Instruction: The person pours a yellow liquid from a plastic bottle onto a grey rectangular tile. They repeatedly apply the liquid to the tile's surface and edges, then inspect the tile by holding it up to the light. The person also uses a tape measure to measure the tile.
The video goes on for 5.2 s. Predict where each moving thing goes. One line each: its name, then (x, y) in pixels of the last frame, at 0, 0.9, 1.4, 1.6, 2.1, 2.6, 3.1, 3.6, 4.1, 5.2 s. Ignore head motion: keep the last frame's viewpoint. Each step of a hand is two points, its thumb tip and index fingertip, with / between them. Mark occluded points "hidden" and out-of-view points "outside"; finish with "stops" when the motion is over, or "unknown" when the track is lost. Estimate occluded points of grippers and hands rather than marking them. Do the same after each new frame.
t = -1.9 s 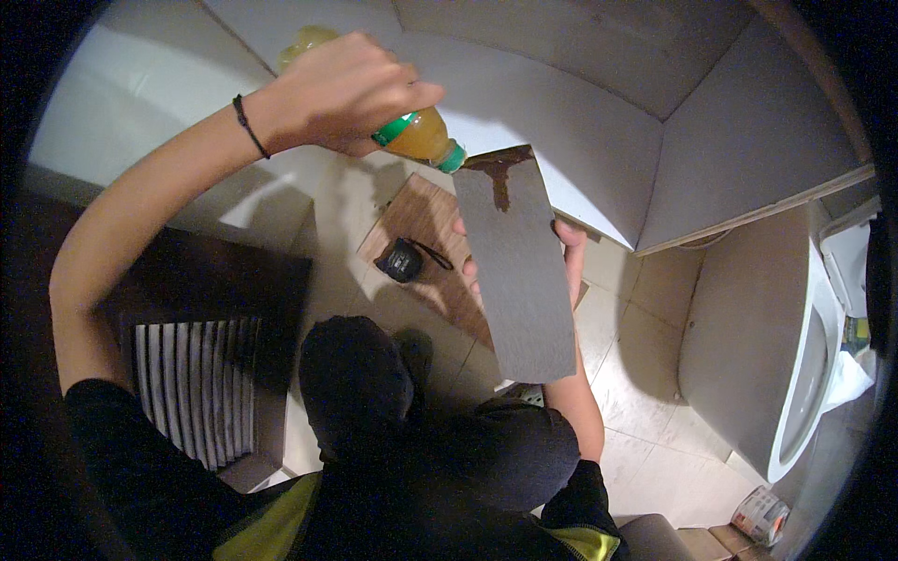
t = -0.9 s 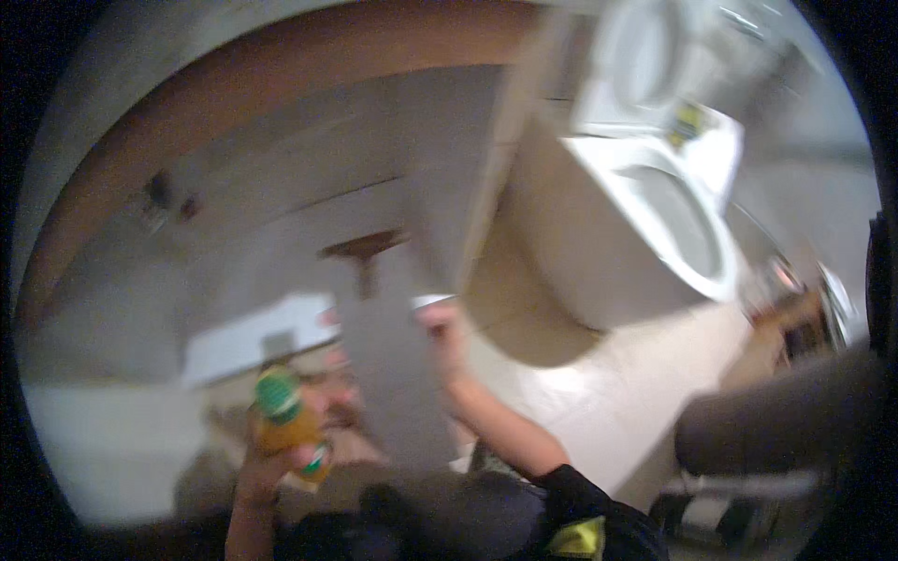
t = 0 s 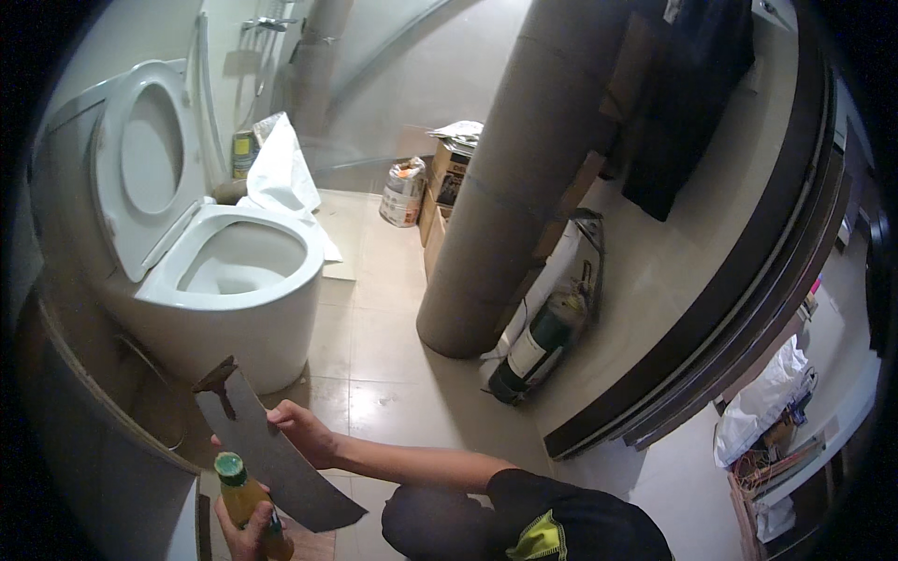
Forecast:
plastic bottle of yellow liquid: (253, 516) (416, 215) (427, 198) (422, 189) (372, 271) (255, 508) hidden hidden hidden hidden
grey rectangular tile sheet: (274, 460) (451, 199) (464, 190) (459, 183) (399, 233) (218, 466) (183, 552) hidden hidden hidden
left hand: (254, 500)/(231, 478) (446, 210)/(419, 220) (465, 191)/(438, 204) (460, 180)/(432, 193) (420, 252)/(384, 264) (288, 498)/(257, 479) unknown
right hand: (268, 410)/(227, 414) (755, 97)/(754, 79) unknown

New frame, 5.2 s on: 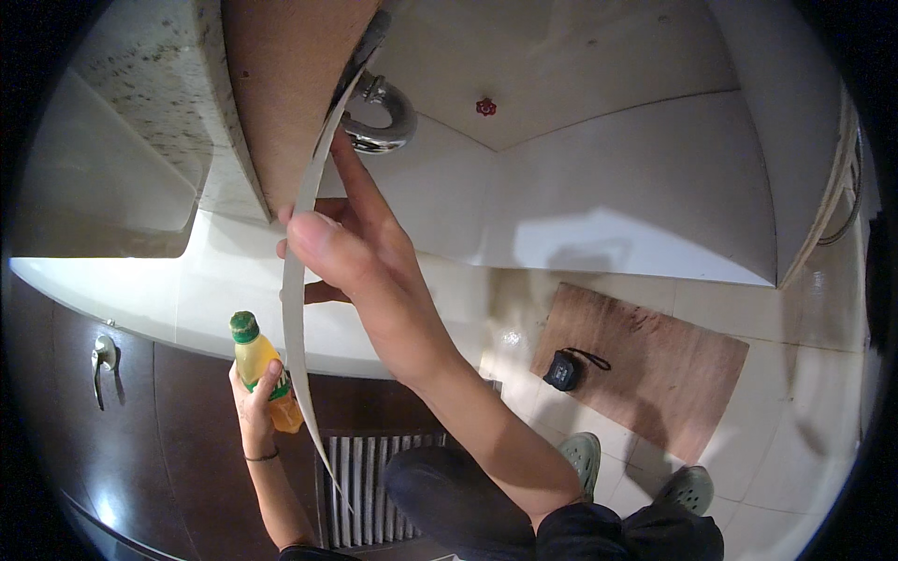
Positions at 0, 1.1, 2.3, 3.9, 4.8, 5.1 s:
plastic bottle of yellow liquid: (264, 374) (268, 380) (268, 386) (286, 407) (327, 326) (325, 303)
grey rectangular tile sheet: (295, 266) (422, 257) (343, 259) (317, 285) (474, 356) (472, 373)
left hand: (275, 360)/(270, 357) (281, 367)/(271, 359) (278, 374)/(268, 362) (292, 399)/(281, 388) (345, 328)/(317, 305) (327, 308)/(320, 277)
right hand: (291, 213)/(344, 143) (450, 201)/(382, 190) (360, 276)/(354, 153) (313, 236)/(324, 179) (500, 328)/(438, 326) (470, 335)/(441, 337)

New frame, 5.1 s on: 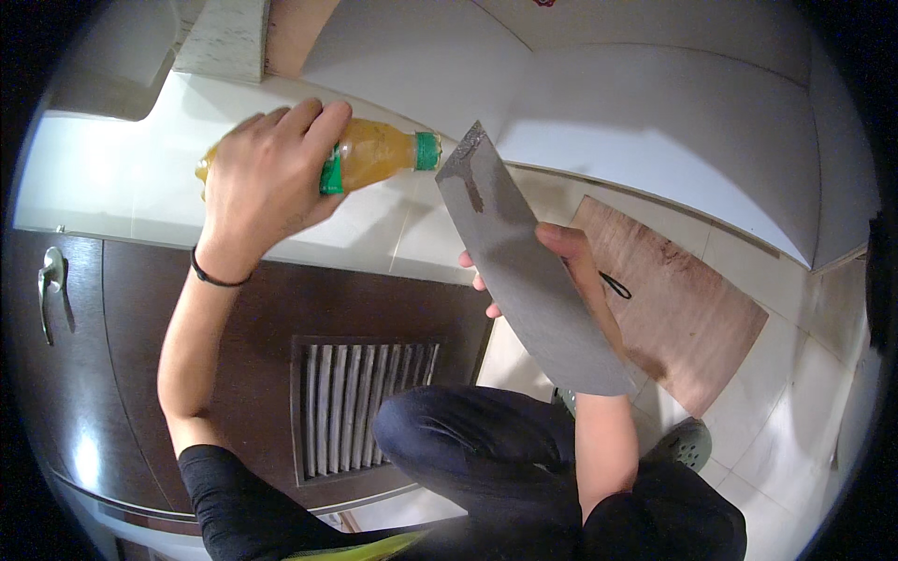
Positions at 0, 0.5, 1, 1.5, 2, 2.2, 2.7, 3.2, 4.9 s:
plastic bottle of yellow liquid: (334, 158) (344, 154) (343, 153) (344, 151) (341, 163) (342, 168) (349, 179) (342, 161) (335, 191)
grey rectangular tile sheet: (529, 273) (521, 282) (515, 283) (512, 283) (512, 282) (512, 282) (513, 280) (505, 282) (505, 286)
left hand: (334, 168)/(335, 118) (339, 156)/(353, 109) (340, 162)/(350, 107) (339, 160)/(353, 109) (332, 170)/(346, 125) (335, 176)/(347, 132) (378, 200)/(361, 139) (370, 183)/(347, 117) (360, 204)/(341, 162)
right hand: (544, 222)/(485, 222) (523, 226)/(471, 236) (512, 228)/(463, 239) (510, 230)/(459, 239) (514, 228)/(459, 236) (517, 230)/(463, 237) (526, 227)/(468, 235) (514, 228)/(460, 243) (513, 235)/(454, 244)

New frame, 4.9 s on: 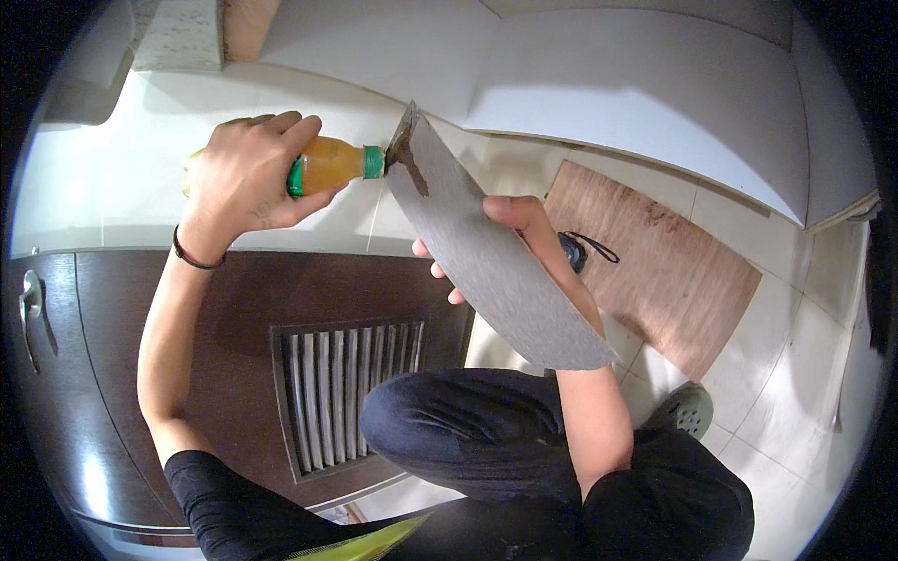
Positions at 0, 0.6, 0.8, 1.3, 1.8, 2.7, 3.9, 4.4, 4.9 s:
plastic bottle of yellow liquid: (299, 168) (317, 259) (377, 304) (405, 303) (415, 280) (422, 270) (412, 280) stops
grey rectangular tile sheet: (485, 252) (506, 99) (471, 23) (404, 53) (333, 40) (422, 35) (330, 74) (328, 89) (300, 86)
left hand: (325, 180)/(303, 138) (285, 230)/(317, 224) (383, 222)/(379, 209) (434, 249)/(416, 236) (448, 263)/(430, 238) (458, 260)/(435, 251) (445, 283)/(424, 258) stops
right hand: (490, 195)/(428, 212) (580, 60)/(423, 35) outside outside outside outside/(369, 13) outside (330, 29)/(330, 19) (292, 18)/outside

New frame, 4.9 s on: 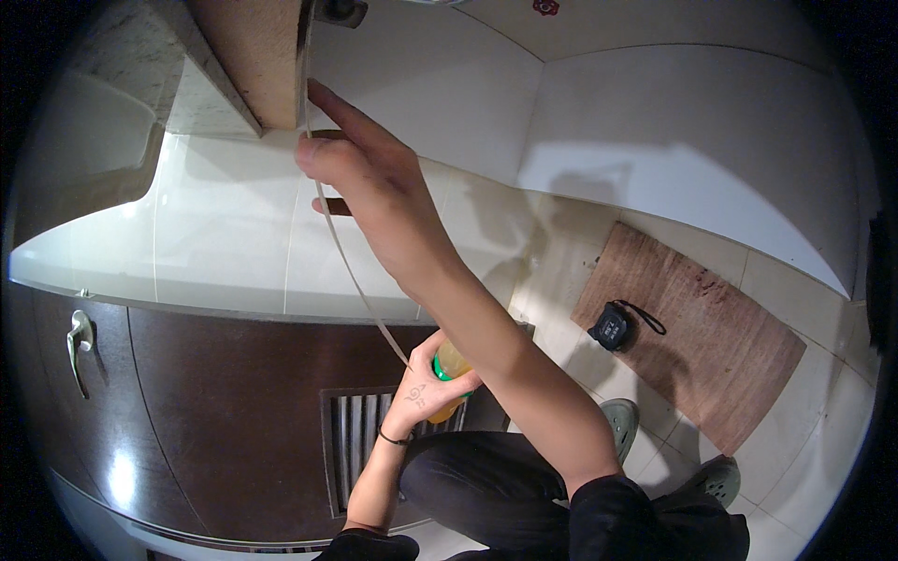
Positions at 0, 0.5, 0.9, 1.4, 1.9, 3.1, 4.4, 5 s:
plastic bottle of yellow liquid: (449, 369) (453, 371) (454, 371) (454, 369) (461, 371) (369, 252) (389, 235) (383, 245)
grey rectangular tile sheet: (324, 210) (380, 229) (371, 197) (364, 185) (391, 190) (537, 335) (521, 345) (520, 346)
left hand: (481, 372)/(469, 337) (486, 378)/(473, 349) (486, 376)/(461, 365) (487, 375)/(466, 360) (493, 379)/(471, 367) (384, 269)/(380, 224) (409, 251)/(404, 195) (402, 258)/(394, 209)
right hand: (295, 151)/(319, 93) (368, 180)/(361, 145) (355, 138)/(332, 115) (354, 151)/(340, 88) (394, 168)/(358, 95) (548, 304)/(502, 299) (527, 315)/(488, 306) (527, 314)/(485, 309)

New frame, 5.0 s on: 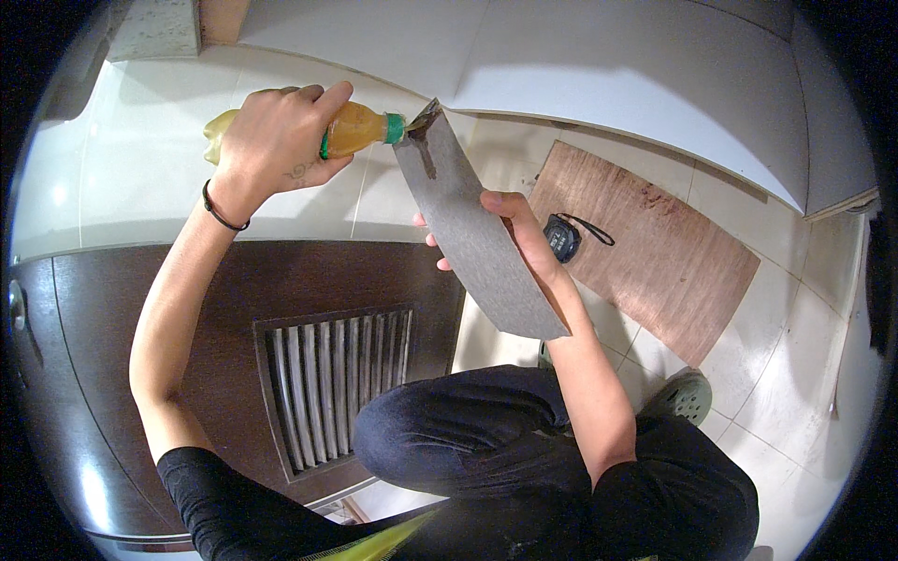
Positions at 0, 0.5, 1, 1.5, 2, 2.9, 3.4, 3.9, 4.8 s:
plastic bottle of yellow liquid: (321, 133) (321, 141) (321, 131) (330, 110) (314, 131) (307, 219) (300, 244) (290, 273) (301, 269)
grey rectangular tile sheet: (474, 229) (474, 229) (474, 229) (474, 227) (482, 221) (533, 133) (353, 64) (287, 52) (272, 72)
left hand: (340, 149)/(337, 94) (340, 154)/(337, 104) (342, 145)/(342, 91) (352, 127)/(354, 67) (334, 145)/(331, 92) (318, 199)/(297, 197) (296, 215)/(294, 219) (290, 253)/(281, 253) (309, 252)/(295, 249)
right hand: (483, 187)/(432, 196) (484, 191)/(431, 196) (482, 191)/(431, 196) (483, 189)/(433, 194) (496, 181)/(436, 190) (604, 102)/(479, 77) (371, 15)/(332, 13) outside/(274, 5) (273, 38)/(270, 30)

